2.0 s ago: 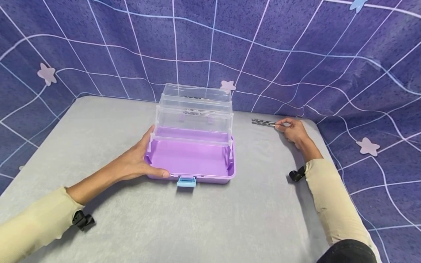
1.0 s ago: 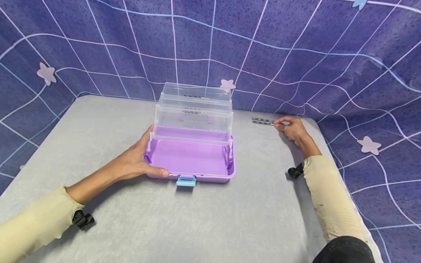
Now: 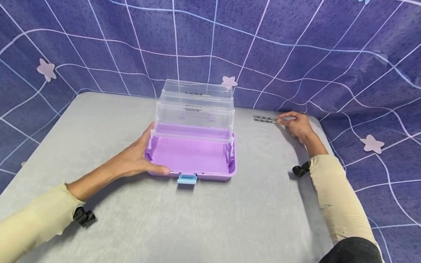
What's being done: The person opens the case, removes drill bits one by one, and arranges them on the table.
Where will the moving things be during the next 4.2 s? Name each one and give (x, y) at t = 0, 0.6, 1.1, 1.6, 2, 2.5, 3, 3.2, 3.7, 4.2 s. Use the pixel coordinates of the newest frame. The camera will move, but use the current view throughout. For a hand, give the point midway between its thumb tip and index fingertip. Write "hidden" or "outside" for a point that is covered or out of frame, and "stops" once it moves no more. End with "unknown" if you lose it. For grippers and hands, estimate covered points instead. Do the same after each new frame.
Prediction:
medium dark drill bit: (197, 94) (197, 94) (197, 94) (197, 94) (197, 94) (197, 94) (197, 95) (197, 95) (205, 88) (207, 84)
right hand: (274, 119) (261, 105) (244, 95) (229, 90) (216, 90) (205, 91) (203, 93) (204, 93) (210, 90) (213, 87)

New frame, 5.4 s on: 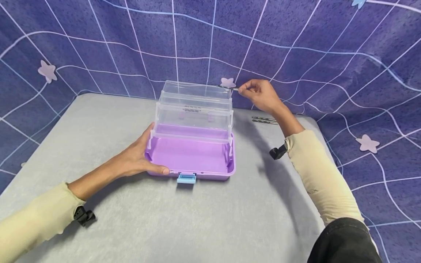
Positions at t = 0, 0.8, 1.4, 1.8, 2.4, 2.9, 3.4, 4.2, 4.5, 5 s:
medium dark drill bit: (229, 88) (248, 94) (257, 107) (263, 117) (264, 125) (263, 125) (264, 125) (262, 124) stops
right hand: (235, 92) (254, 99) (263, 110) (268, 118) (269, 126) (267, 126) (267, 126) (267, 125) (267, 122) (258, 115)

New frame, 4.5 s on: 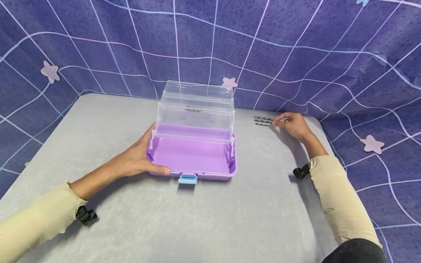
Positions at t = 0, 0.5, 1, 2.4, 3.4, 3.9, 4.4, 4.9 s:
thin silver drill bit: hidden hidden hidden (208, 98) (208, 96) (212, 91) (219, 93) (232, 94)
right hand: (269, 122) (260, 115) (247, 104) (216, 94) (216, 95) (220, 93) (227, 95) (241, 96)

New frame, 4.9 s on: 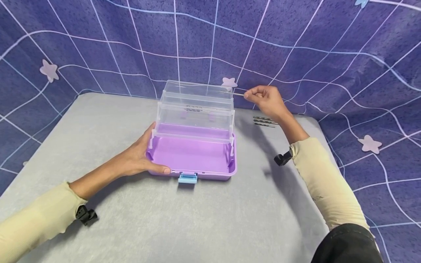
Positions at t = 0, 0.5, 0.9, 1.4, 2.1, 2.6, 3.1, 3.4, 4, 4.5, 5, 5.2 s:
thin silver drill bit: (232, 94) (244, 100) (251, 104) (261, 115) (264, 129) stops
right hand: (240, 96) (252, 103) (259, 108) (268, 117) (271, 129) (271, 130) (271, 130) (271, 130) (272, 129) (270, 129) (263, 120) (260, 115)

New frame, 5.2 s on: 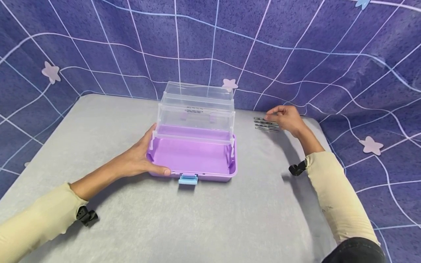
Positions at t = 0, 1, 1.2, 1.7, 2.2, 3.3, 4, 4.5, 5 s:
right hand: (261, 116) (233, 99) (227, 99) (214, 103) (212, 108) stops

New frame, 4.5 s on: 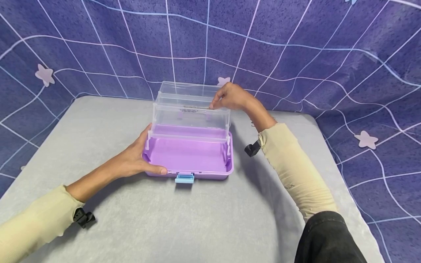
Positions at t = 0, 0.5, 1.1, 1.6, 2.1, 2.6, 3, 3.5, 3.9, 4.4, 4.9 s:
thin silver drill bit: (197, 107) (198, 106) (202, 101) (210, 96) (220, 97) (236, 98) (247, 100) (257, 108) (261, 119) (262, 128) (263, 130)
right hand: (209, 107) (207, 107) (212, 101) (220, 98) (230, 99) (245, 101) (256, 104) (266, 112) (270, 120) (271, 129) (271, 131)

